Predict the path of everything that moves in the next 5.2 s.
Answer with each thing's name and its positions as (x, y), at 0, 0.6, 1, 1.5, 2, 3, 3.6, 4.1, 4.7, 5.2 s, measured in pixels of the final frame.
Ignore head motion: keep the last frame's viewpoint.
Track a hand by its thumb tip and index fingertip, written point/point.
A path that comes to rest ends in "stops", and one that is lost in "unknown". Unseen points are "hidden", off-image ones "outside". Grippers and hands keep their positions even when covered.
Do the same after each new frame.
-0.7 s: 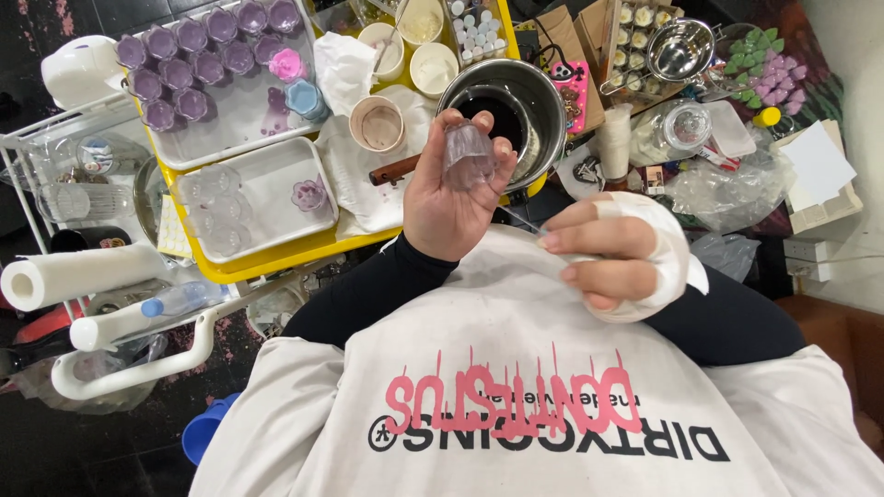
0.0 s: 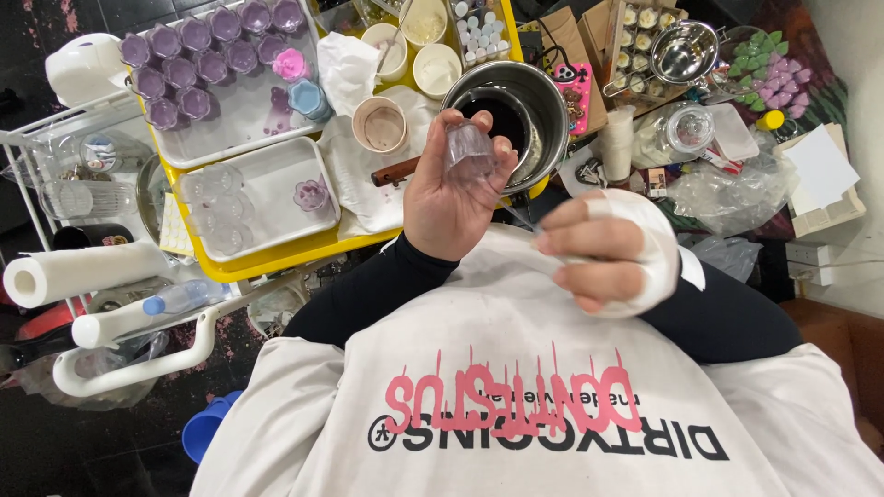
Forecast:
clear plastic flower mold: (468, 152) (477, 151) (482, 150) (485, 149) (482, 147) (495, 147) (481, 147) stops
metal spatula with white handle: (535, 228) (519, 205) (525, 213) (526, 217) (581, 189) (610, 184) (520, 218) (545, 213) (545, 206) (535, 218)
left hand: (433, 127)/(458, 121) (443, 129)/(466, 120) (448, 128)/(474, 120) (452, 127)/(478, 119) (443, 129)/(464, 123) (452, 127)/(486, 98) (458, 126)/(479, 112) (456, 130)/(472, 117) stops
right hand: (574, 302)/(566, 269) (525, 275)/(535, 250) (537, 291)/(548, 269) (537, 289)/(543, 272) (674, 203)/(648, 187) (777, 222)/(702, 198) (538, 315)/(546, 269) (604, 292)/(583, 246) (586, 300)/(572, 253) (574, 310)/(563, 265)

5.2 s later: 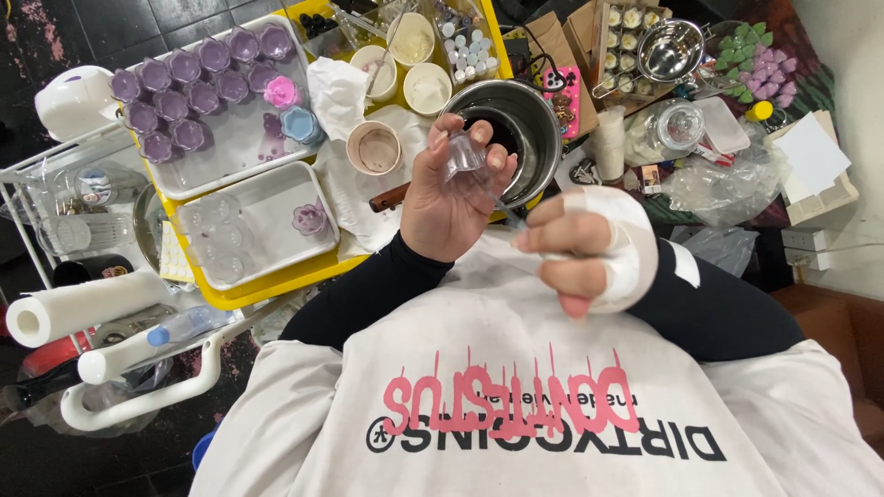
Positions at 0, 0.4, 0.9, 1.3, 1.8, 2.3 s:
metal spatula with white handle: (518, 224) (521, 215) (531, 224) (540, 215) (524, 194) (511, 213)
right hand: (560, 314)/(548, 270) (583, 298)/(557, 255) (607, 295)/(578, 259) (614, 284)/(586, 240) (554, 286)/(550, 239) (529, 299)/(541, 264)

